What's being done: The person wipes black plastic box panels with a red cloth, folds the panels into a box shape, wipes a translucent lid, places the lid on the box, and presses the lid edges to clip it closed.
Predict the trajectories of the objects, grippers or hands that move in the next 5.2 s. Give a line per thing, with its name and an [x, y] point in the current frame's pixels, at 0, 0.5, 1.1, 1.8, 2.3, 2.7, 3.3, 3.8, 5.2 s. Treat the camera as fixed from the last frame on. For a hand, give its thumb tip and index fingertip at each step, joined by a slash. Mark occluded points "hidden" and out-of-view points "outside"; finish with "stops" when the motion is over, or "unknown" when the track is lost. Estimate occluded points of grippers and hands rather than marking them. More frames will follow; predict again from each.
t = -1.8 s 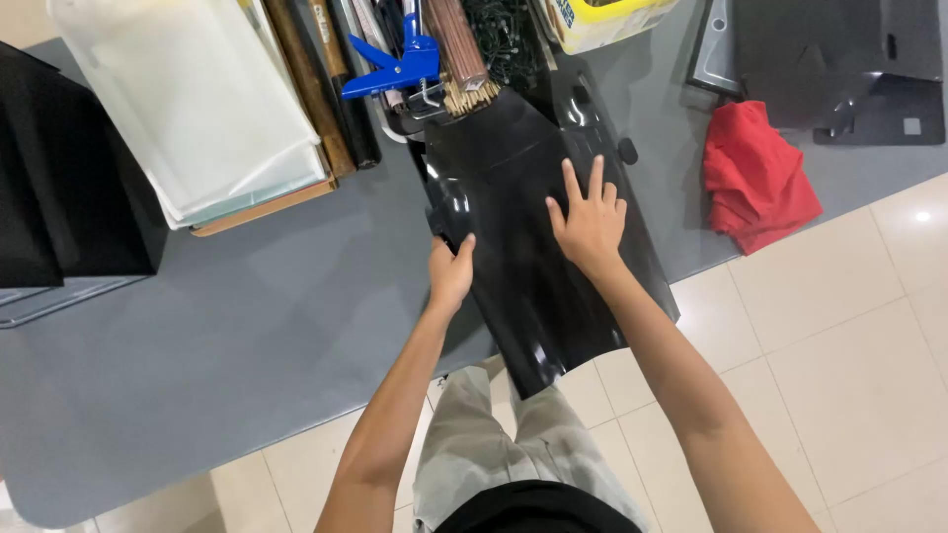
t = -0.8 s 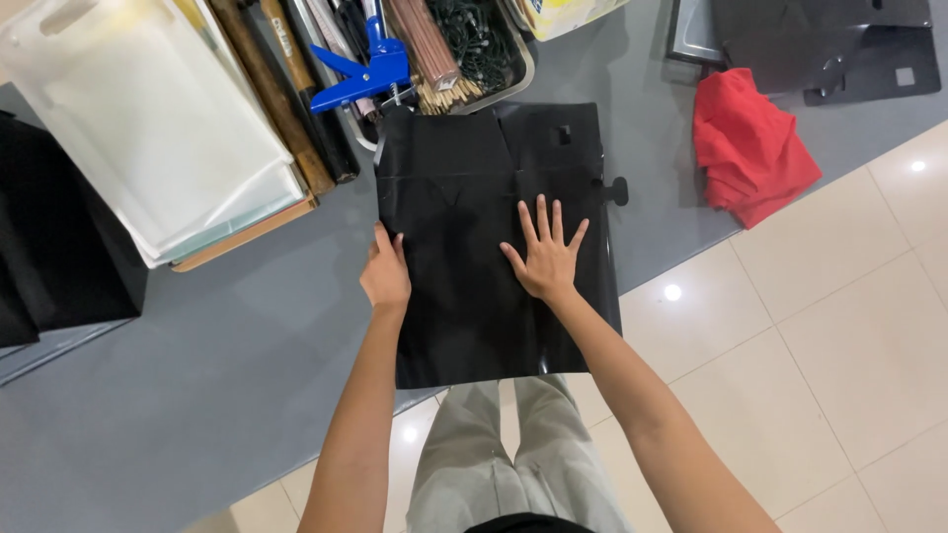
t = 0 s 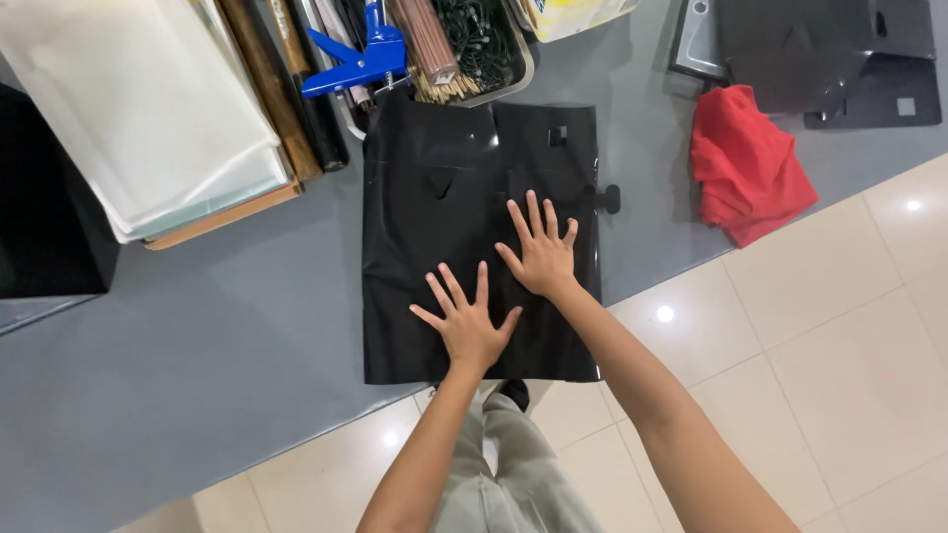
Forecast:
black plastic folding box: [481, 241] [483, 237] [481, 235] [479, 232] [477, 234] [476, 230] [477, 229] [473, 229] [529, 232]
red cloth: [747, 163] [747, 163] [609, 181] [567, 193] [561, 203] [561, 185] [570, 261] [587, 195] [441, 240]
left hand: [518, 309]/[481, 264] [521, 302]/[485, 259] [519, 299]/[483, 255] [519, 299]/[480, 251] [518, 303]/[478, 251] [517, 300]/[480, 251] [514, 296]/[479, 250] [513, 294]/[476, 250] [435, 291]/[425, 244]
right hand: [499, 247]/[513, 200] [542, 197]/[550, 155] [568, 219]/[566, 179] [512, 214]/[505, 186] [510, 218]/[503, 189] [509, 190]/[511, 160] [516, 280]/[517, 253] [530, 204]/[533, 172] [428, 255]/[426, 228]

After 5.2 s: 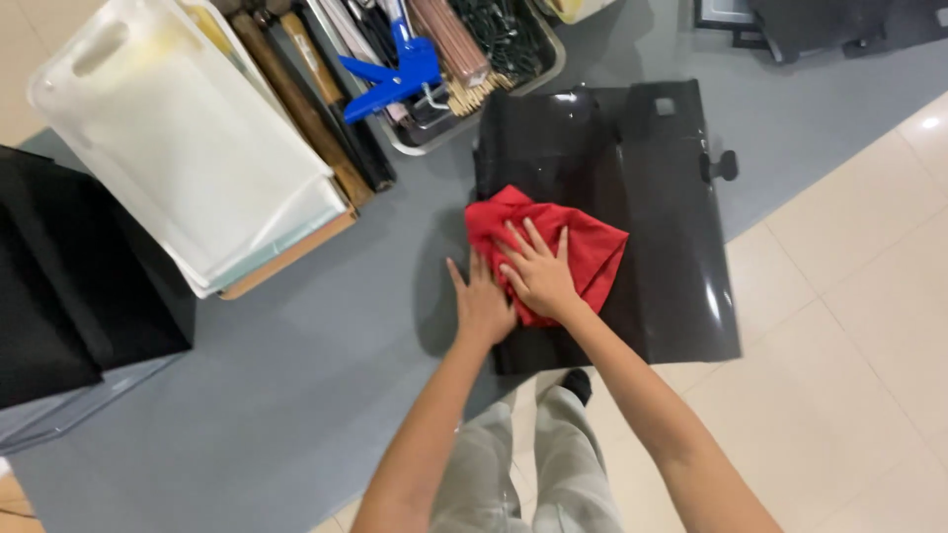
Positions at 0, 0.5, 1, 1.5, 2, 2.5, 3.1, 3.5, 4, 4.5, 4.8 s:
black plastic folding box: [604, 225] [599, 236] [594, 228] [600, 218] [648, 179] [657, 173] [645, 172] [636, 175] [626, 166] [516, 171] [528, 168]
red cloth: [545, 252] [519, 189] [628, 239] [647, 206] [642, 193] [581, 221] [594, 203] [691, 252] [613, 258] [585, 231] [598, 246]
left hand: [516, 298]/[498, 255] [524, 296]/[492, 255] [525, 288]/[491, 241] [532, 282]/[490, 239] [524, 278]/[515, 238] [533, 292]/[527, 250] [535, 297]/[519, 248] [533, 251]/[510, 245] [503, 222]/[496, 198] [501, 251]/[502, 219] [547, 265]/[534, 224]
right hand: [508, 266]/[500, 239] [482, 201]/[479, 170] [582, 237]/[605, 207] [600, 215]/[615, 177] [587, 203]/[604, 167] [548, 252]/[545, 219] [564, 212]/[564, 184] [648, 261]/[664, 225] [572, 280]/[575, 246] [545, 245]/[559, 207] [567, 267]/[576, 226]

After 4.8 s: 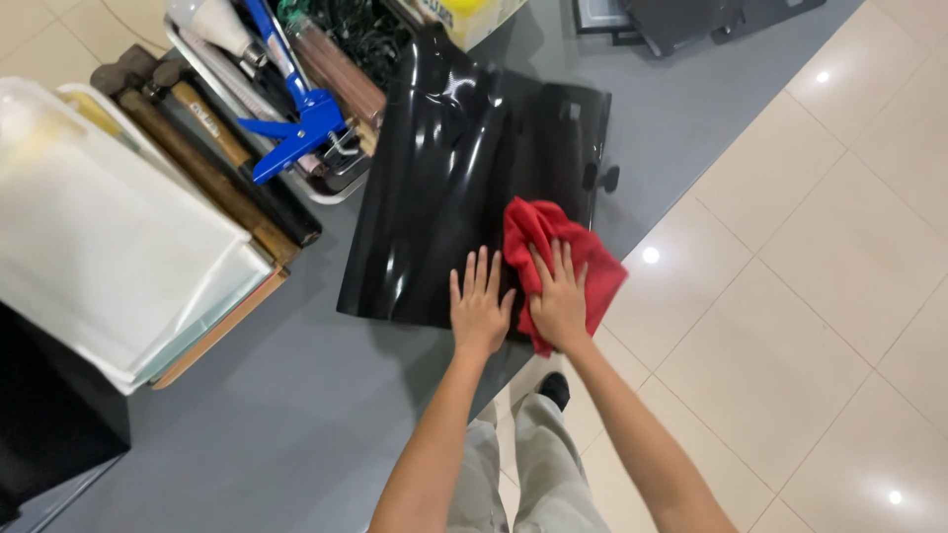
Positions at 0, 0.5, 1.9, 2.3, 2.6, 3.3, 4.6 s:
black plastic folding box: [474, 195] [476, 188] [480, 180] [523, 201] [526, 152] [503, 156] [520, 250]
red cloth: [560, 271] [609, 183] [740, 188] stops
left hand: [513, 290]/[492, 251] [539, 281]/[507, 241] [537, 271]/[498, 240] [514, 268]/[472, 243] [398, 221]/[297, 221] [363, 309]/[325, 259] [387, 266]/[369, 196]
right hand: [533, 287]/[534, 245] [554, 207]/[555, 169] [575, 167]/[599, 151] [623, 174]/[619, 156] [665, 164]/[659, 139] [701, 90]/[688, 30] [553, 237]/[543, 200]

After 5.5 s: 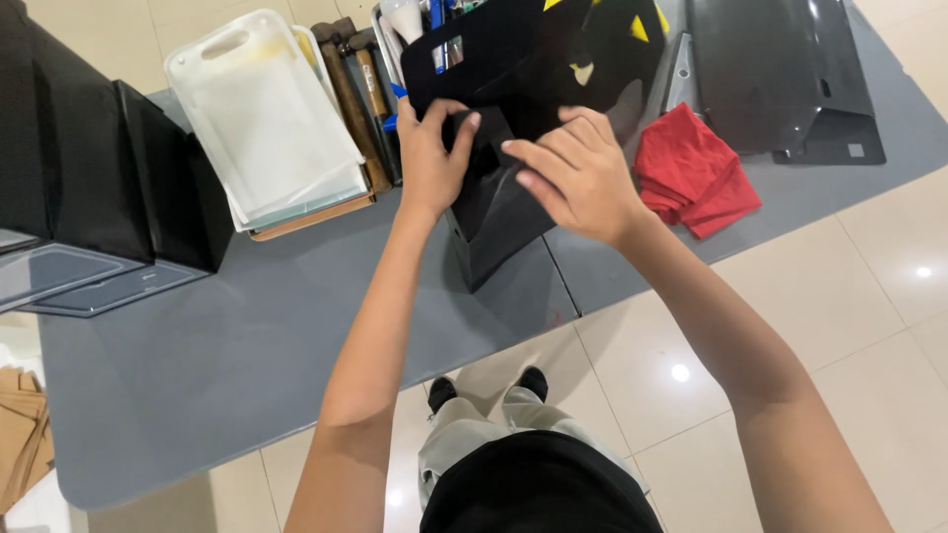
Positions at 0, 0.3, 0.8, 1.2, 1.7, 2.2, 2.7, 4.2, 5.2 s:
black plastic folding box: [526, 141] [543, 141] [546, 134] [549, 137] [544, 132] [544, 130] [537, 135] [532, 137] [546, 160]
left hand: [475, 119]/[460, 111] [471, 117]/[462, 112] [473, 114]/[468, 115] [466, 113]/[453, 81] [615, 185]/[571, 110] [623, 152]/[593, 121] [590, 134]/[571, 89] [481, 154]/[410, 113] [478, 163]/[479, 131]
right hand: [520, 178]/[512, 144] [502, 154]/[504, 138] [502, 170]/[495, 158] [681, 95]/[722, 36] [679, 79]/[688, 38] [620, 101]/[606, 69] [629, 102]/[626, 71] [569, 49]/outside [507, 173]/[498, 132]

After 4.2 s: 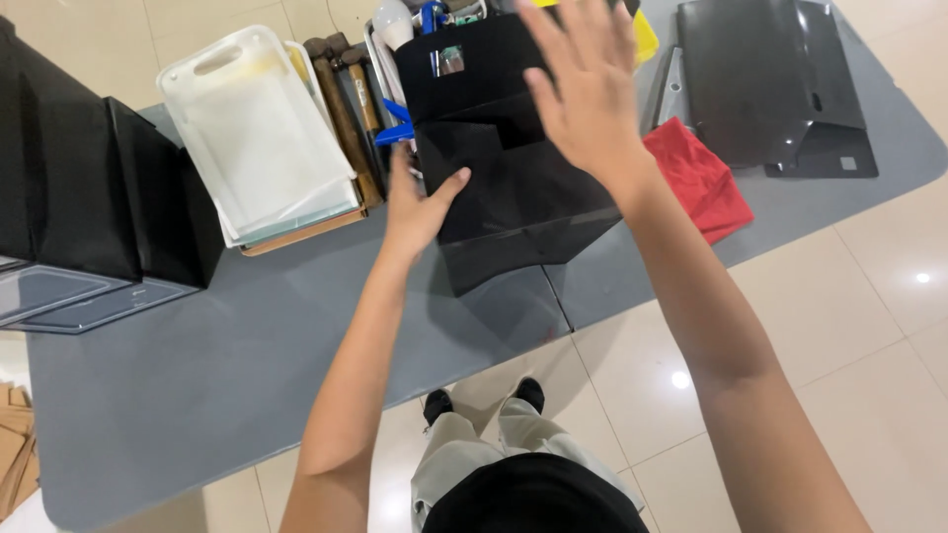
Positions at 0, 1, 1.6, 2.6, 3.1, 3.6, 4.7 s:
black plastic folding box: [511, 155] [522, 179] [524, 176] [525, 176] [524, 176] [525, 179] [518, 178]
left hand: [461, 172]/[392, 132] [457, 181]/[457, 151] [463, 187]/[464, 163] [495, 206]/[460, 133] [487, 188]/[456, 143] [484, 182]/[451, 144] [468, 175]/[461, 138]
right hand: [539, 73]/[534, 9] [484, 192]/[473, 152] [491, 178]/[477, 157] [494, 214]/[498, 191] [500, 207]/[499, 185] [497, 161]/[505, 140] [483, 207]/[481, 185]

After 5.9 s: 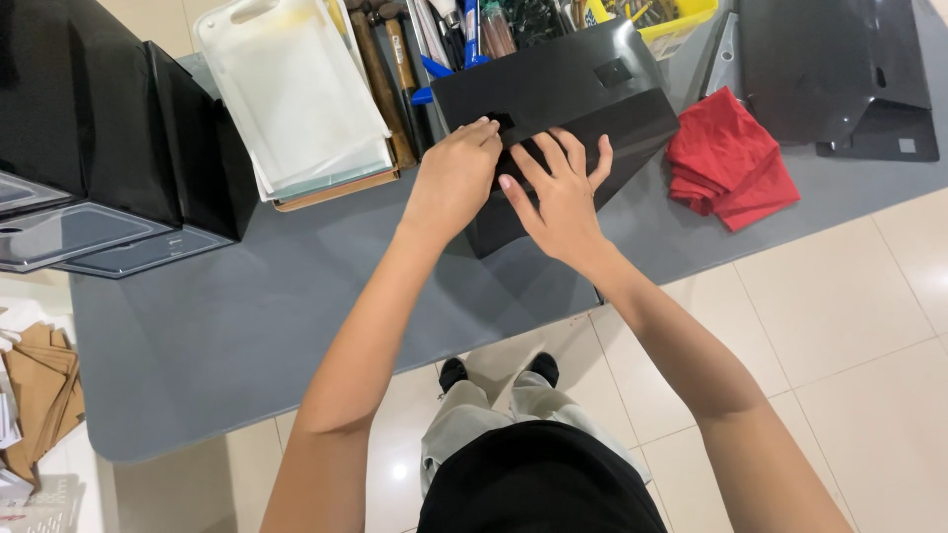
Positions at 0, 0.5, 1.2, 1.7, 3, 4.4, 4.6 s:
black plastic folding box: [551, 133] [545, 132] [540, 129] [534, 132] [530, 129] [537, 138] [539, 137]
left hand: [486, 155]/[490, 139] [503, 138]/[498, 114] [541, 127]/[515, 92] [580, 96]/[564, 48] [557, 92]/[548, 49] [567, 85]/[564, 54] [570, 92]/[564, 55]
right hand: [505, 181]/[514, 153] [510, 180]/[522, 153] [610, 123]/[624, 92] [613, 127]/[616, 100] [608, 121]/[619, 92] [612, 111]/[623, 91] [618, 126]/[619, 92]

